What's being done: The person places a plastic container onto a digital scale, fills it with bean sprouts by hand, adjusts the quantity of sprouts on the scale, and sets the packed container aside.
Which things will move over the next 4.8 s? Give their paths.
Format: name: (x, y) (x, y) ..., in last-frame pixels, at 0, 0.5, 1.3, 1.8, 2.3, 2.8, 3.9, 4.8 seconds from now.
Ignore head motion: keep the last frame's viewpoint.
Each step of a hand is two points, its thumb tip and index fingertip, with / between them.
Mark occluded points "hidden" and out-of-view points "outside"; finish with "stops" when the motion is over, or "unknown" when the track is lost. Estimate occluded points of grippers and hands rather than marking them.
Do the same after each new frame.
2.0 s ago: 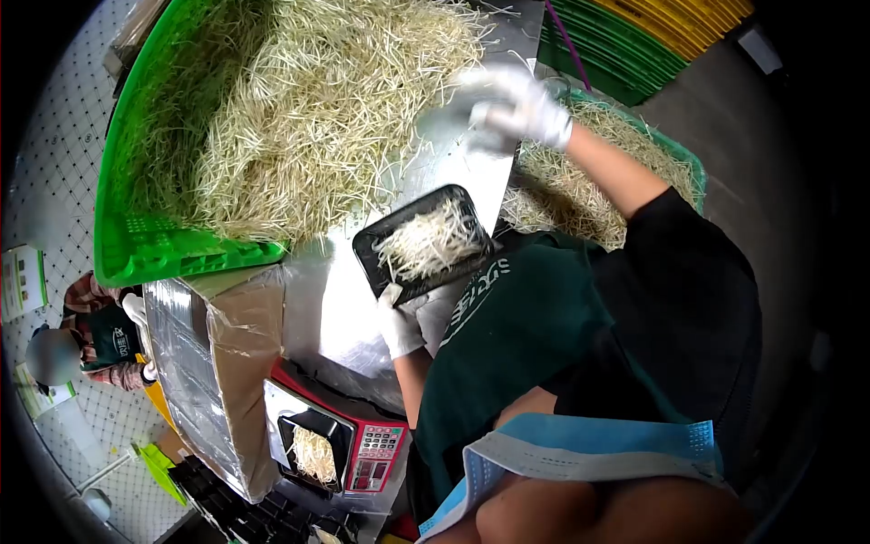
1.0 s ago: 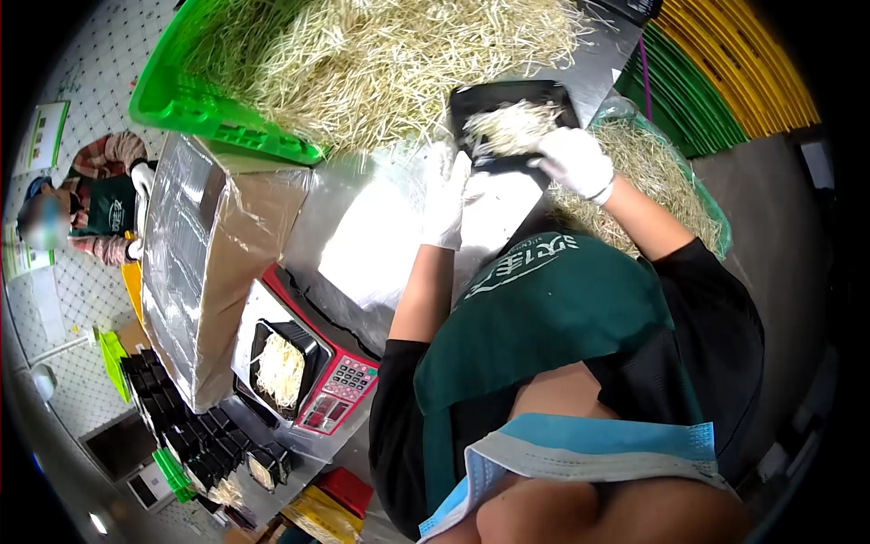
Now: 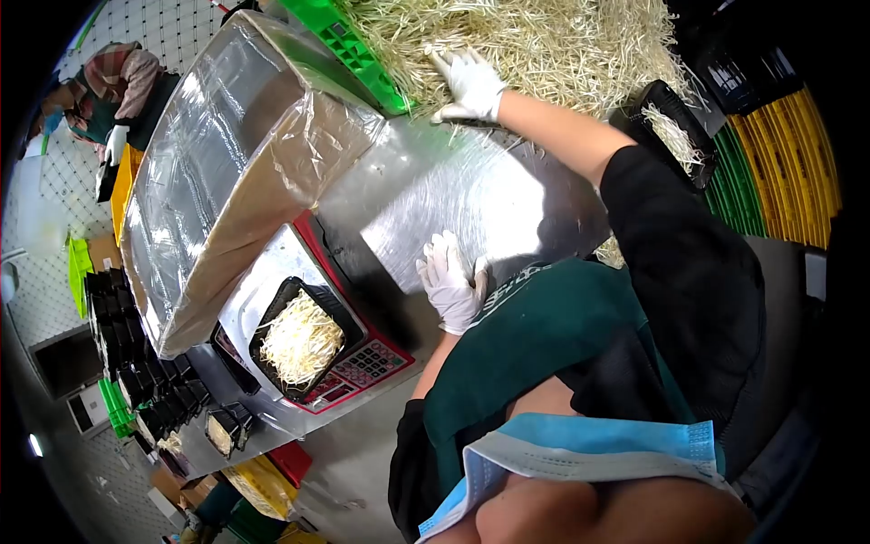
bunch of bean sprouts: hidden hidden (538, 127) (514, 162) (498, 164) (473, 165) (473, 165) (460, 184)
left hand: (482, 266)/(447, 236) (481, 267)/(451, 236) (542, 79)/(488, 50) (508, 178)/(504, 140) (467, 208)/(454, 162) (457, 258)/(444, 225) (455, 266)/(436, 241) (477, 261)/(484, 253)
right hand: (439, 110)/(433, 48) (495, 132)/(465, 89) (559, 109)/(601, 89) (515, 223)/(523, 176) (654, 151)/(662, 134) (464, 70)/(458, 44) (511, 49)/(508, 34) (443, 153)/(439, 125)

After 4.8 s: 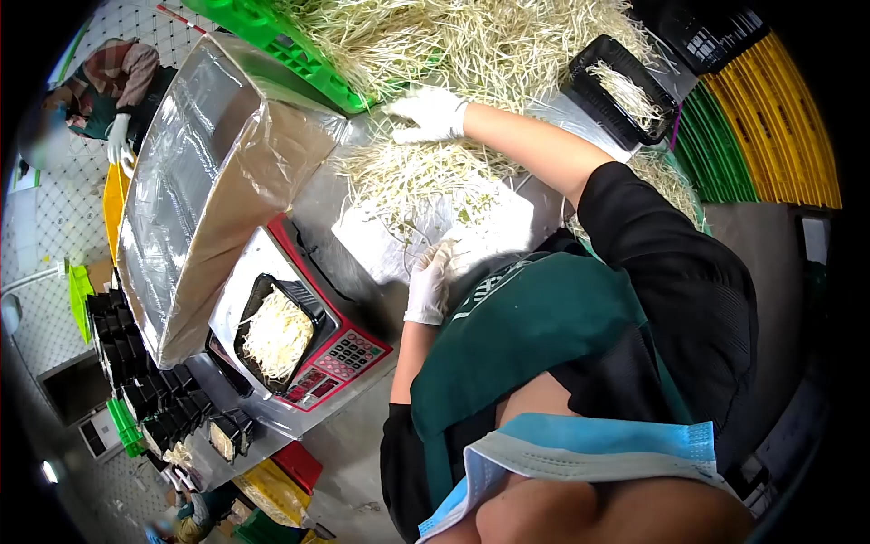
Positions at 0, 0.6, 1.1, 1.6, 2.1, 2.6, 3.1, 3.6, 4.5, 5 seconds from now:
bunch of bean sprouts: (421, 171) (394, 142) (422, 176) (431, 182) (422, 152) (427, 224) (420, 197) (426, 181) (423, 198) (423, 198)
left hand: (442, 244)/(450, 236) (428, 161)/(432, 142) (397, 275)/(401, 267) (456, 239)/(418, 193) (391, 198)/(388, 155) (389, 299)/(355, 275) (408, 240)/(364, 206) (402, 219)/(378, 185) (386, 277)/(345, 263) (395, 270)/(361, 246)
right hand: (398, 143)/(395, 118) (409, 159)/(395, 123) (465, 222)/(436, 184) (485, 212)/(455, 151) (473, 154)/(435, 120) (495, 229)/(469, 178) (490, 179)/(456, 143) (479, 183)/(485, 126) (534, 156)/(531, 108) (609, 112)/(621, 75)

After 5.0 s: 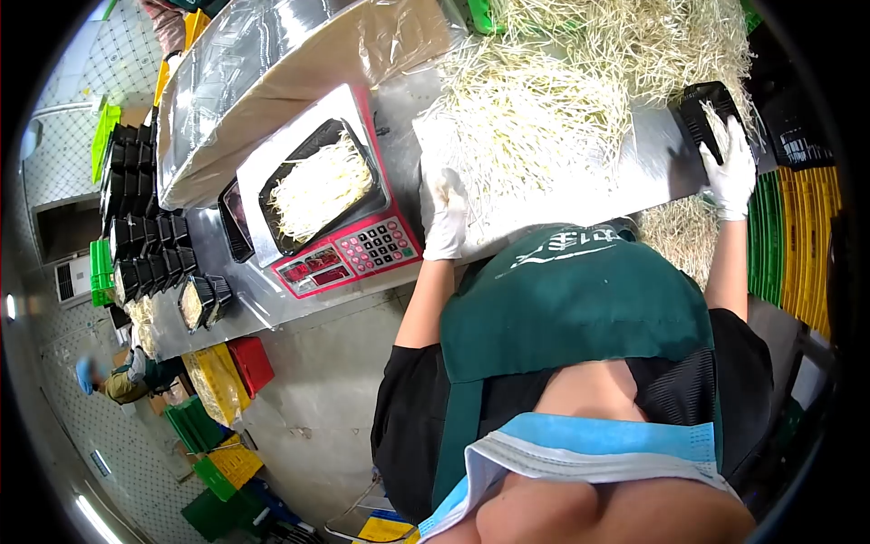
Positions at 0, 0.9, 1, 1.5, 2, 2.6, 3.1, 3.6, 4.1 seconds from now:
bunch of bean sprouts: (523, 129) (518, 114) (519, 110) (518, 132) (494, 145) (513, 129) (500, 141) stops
left hand: (466, 179)/(444, 142) (444, 162)/(445, 157) (451, 153)/(457, 146) (466, 153)/(465, 137) (440, 190)/(444, 167) (469, 155)/(457, 127) (445, 162)/(432, 149) (445, 155)/(451, 131) (456, 168)/(438, 141)
right hand: (707, 140)/(729, 116) (554, 108)/(535, 81) (552, 104)/(529, 82) (570, 140)/(549, 93) (536, 146)/(528, 102) (560, 122)/(548, 100) (537, 139)/(549, 88) (505, 103)/(510, 68) (534, 119)/(508, 91)

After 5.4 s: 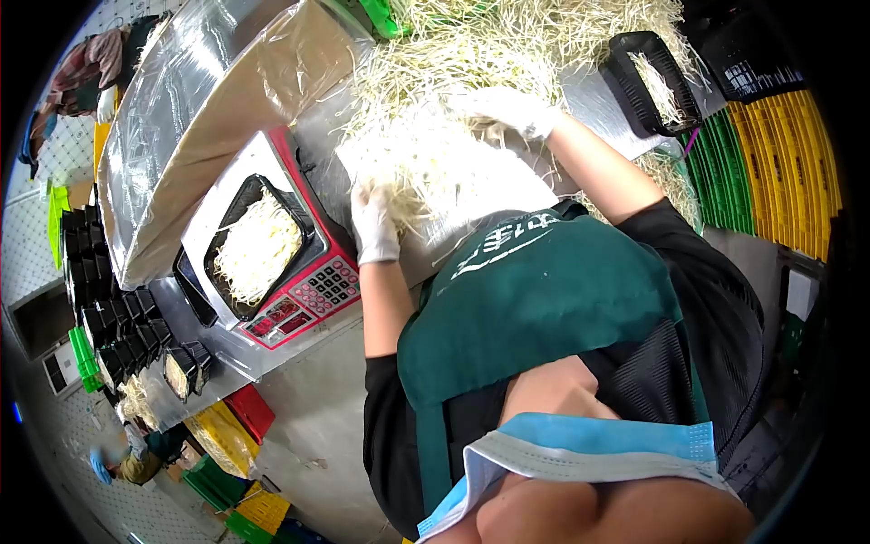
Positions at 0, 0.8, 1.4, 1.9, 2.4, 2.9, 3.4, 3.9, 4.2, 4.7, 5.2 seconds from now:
bunch of bean sprouts: (428, 143) (426, 148) (424, 145) (430, 131) (415, 140) (430, 149) (415, 150) (425, 146) (417, 167) (322, 150) (238, 257)
left hand: (377, 183)/(370, 170) (379, 198)/(367, 180) (428, 224)/(413, 200) (404, 140)/(396, 112) (440, 230)/(429, 190) (431, 163)/(409, 128) (428, 183)/(418, 154) (440, 240)/(374, 199) (434, 196)/(376, 173) (259, 328)/(244, 313) (253, 259)/(241, 232)
right hand: (463, 107)/(448, 103) (480, 114)/(473, 108) (427, 131)/(426, 98) (455, 149)/(429, 99) (456, 146)/(419, 106) (439, 174)/(417, 141) (455, 143)/(435, 125) (463, 150)/(432, 91) (416, 180)/(399, 149) (361, 170)/(327, 121) (262, 263)/(217, 237)

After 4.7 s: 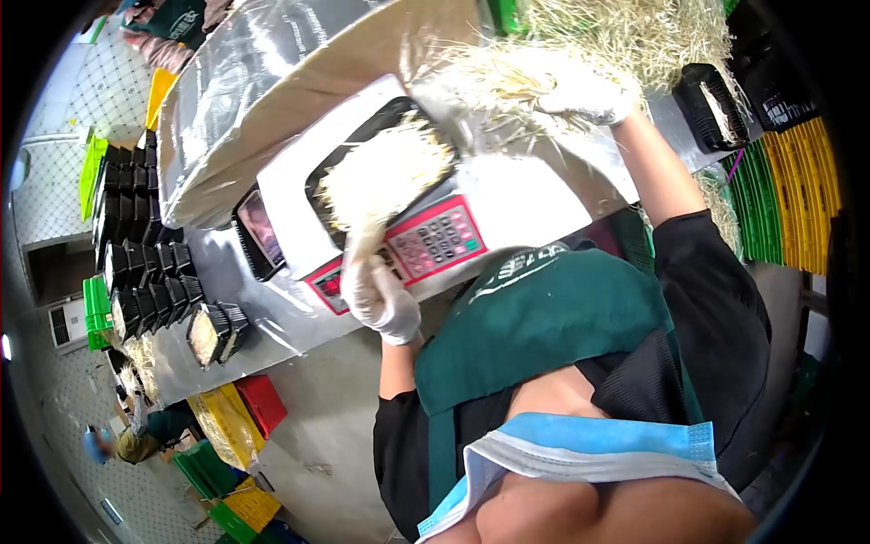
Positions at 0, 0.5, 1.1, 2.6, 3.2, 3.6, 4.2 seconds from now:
bunch of bean sprouts: (503, 82) (378, 164) (380, 168) (373, 178) (394, 166) (368, 175) (386, 172)
left hand: (380, 250)/(369, 227) (387, 176)/(377, 146) (321, 211)/(288, 173) (314, 212)/(293, 185) (404, 187)/(372, 142) (388, 212)/(342, 159) (406, 198)/(370, 154)
right hand: (534, 109)/(499, 65) (403, 178)/(352, 141) (473, 137)/(430, 72) (372, 115)/(363, 111) (417, 153)/(394, 124) (423, 157)/(407, 77) (455, 166)/(443, 110)

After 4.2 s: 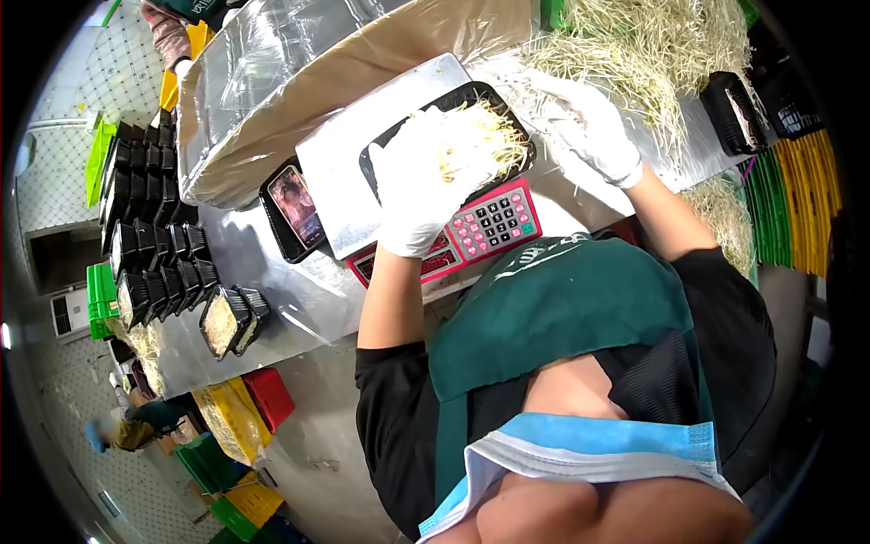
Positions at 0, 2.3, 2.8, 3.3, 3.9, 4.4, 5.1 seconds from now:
clear plastic lid: hidden hidden hidden hidden (274, 52) (377, 92) (451, 157)
left hand: (483, 172)/(445, 124) (447, 198)/(368, 146) (279, 310)/(253, 299) (294, 294)/(259, 287) (299, 301)/(276, 293) (294, 172)/(262, 117) (369, 154)/(356, 145)
right hand: (536, 144)/(524, 89) outside outside outside (266, 34)/(269, 28) (477, 91)/(449, 42) (474, 83)/(469, 75)

